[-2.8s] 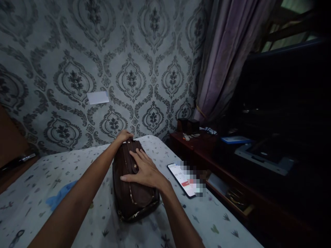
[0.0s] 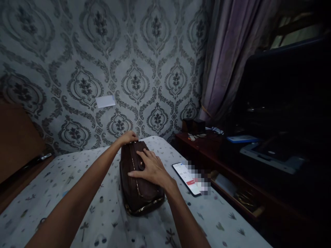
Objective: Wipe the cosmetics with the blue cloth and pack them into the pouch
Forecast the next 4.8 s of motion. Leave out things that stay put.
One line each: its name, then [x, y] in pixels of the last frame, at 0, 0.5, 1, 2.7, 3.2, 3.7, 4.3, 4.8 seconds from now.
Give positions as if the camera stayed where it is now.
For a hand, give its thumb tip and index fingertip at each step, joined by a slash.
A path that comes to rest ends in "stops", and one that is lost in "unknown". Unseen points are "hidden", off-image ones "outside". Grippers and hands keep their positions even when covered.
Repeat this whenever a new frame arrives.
left hand: [140, 138]/[138, 137] [140, 135]/[138, 134] [137, 136]/[134, 137] [130, 136]/[129, 135] [131, 139]/[130, 137] [131, 141]/[130, 141] stops
right hand: [129, 173]/[138, 151] [128, 174]/[137, 151] [128, 173]/[138, 151] [128, 173]/[137, 150] [129, 172]/[134, 153] [129, 172]/[134, 153] stops

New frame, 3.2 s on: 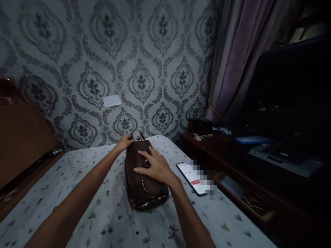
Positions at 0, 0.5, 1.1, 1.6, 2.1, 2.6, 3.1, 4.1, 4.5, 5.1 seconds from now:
left hand: [136, 137]/[135, 136] [136, 140]/[135, 139] [135, 140]/[135, 140] [138, 140]/[134, 139] [147, 134]/[145, 132] [147, 136]/[144, 139] [133, 145]/[132, 140] [136, 143]/[134, 142] [136, 141]/[134, 141] [135, 138]/[133, 136]

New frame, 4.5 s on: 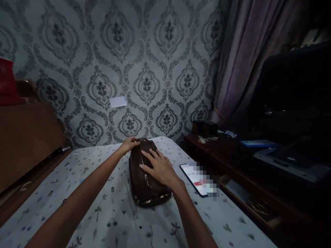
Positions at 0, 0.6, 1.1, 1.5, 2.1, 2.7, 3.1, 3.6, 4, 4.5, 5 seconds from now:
left hand: [140, 142]/[138, 141] [140, 139]/[138, 137] [148, 141]/[146, 139] [150, 138]/[147, 137] [144, 139]/[143, 138] [140, 140]/[138, 139] [142, 144]/[145, 142] [152, 141]/[149, 143] [154, 142]/[150, 144] [140, 145]/[139, 144] [139, 145]/[138, 147]
right hand: [141, 165]/[142, 153] [141, 166]/[142, 155] [141, 165]/[143, 155] [141, 166]/[143, 155] [143, 165]/[144, 155] [143, 165]/[143, 158] [146, 166]/[147, 156] [150, 166]/[149, 158] [150, 166]/[148, 157] [146, 171]/[146, 161] [146, 171]/[146, 163]

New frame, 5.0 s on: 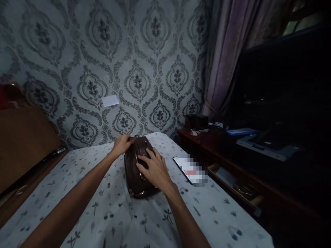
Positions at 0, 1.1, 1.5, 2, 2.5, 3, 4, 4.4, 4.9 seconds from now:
left hand: [132, 141]/[131, 143] [147, 137]/[146, 140] [148, 139]/[147, 141] [146, 152]/[143, 147] [144, 152]/[146, 154] [144, 152]/[145, 153] [134, 150]/[137, 140] [132, 150]/[136, 143] [130, 142]/[132, 140]
right hand: [139, 164]/[138, 157] [148, 160]/[147, 153] [148, 160]/[147, 152] [149, 159]/[151, 150] [152, 158]/[151, 150] [150, 158]/[151, 150] [143, 164]/[146, 152] stops

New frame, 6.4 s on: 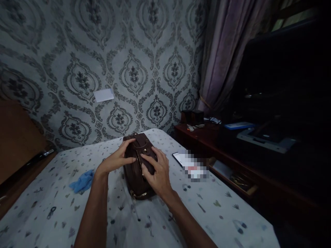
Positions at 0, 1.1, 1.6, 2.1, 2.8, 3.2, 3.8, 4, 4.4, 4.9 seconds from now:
left hand: [135, 158]/[137, 140] [129, 142]/[131, 144] [130, 142]/[132, 145] [144, 140]/[144, 138] [147, 137]/[145, 139] [143, 138]/[142, 138] [133, 144]/[133, 145] stops
right hand: [145, 163]/[141, 155] [144, 164]/[141, 156] [145, 163]/[141, 156] [145, 164]/[142, 156] [147, 163]/[146, 153] stops

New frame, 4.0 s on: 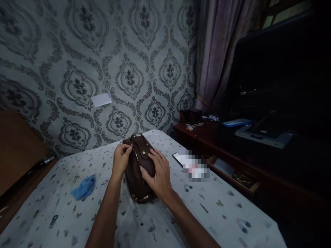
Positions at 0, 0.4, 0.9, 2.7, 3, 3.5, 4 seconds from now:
right hand: [144, 166]/[146, 155] [144, 166]/[146, 155] [146, 167]/[147, 156] [150, 171]/[140, 163] [151, 172]/[140, 166] [147, 172]/[140, 166] [146, 173]/[140, 165]

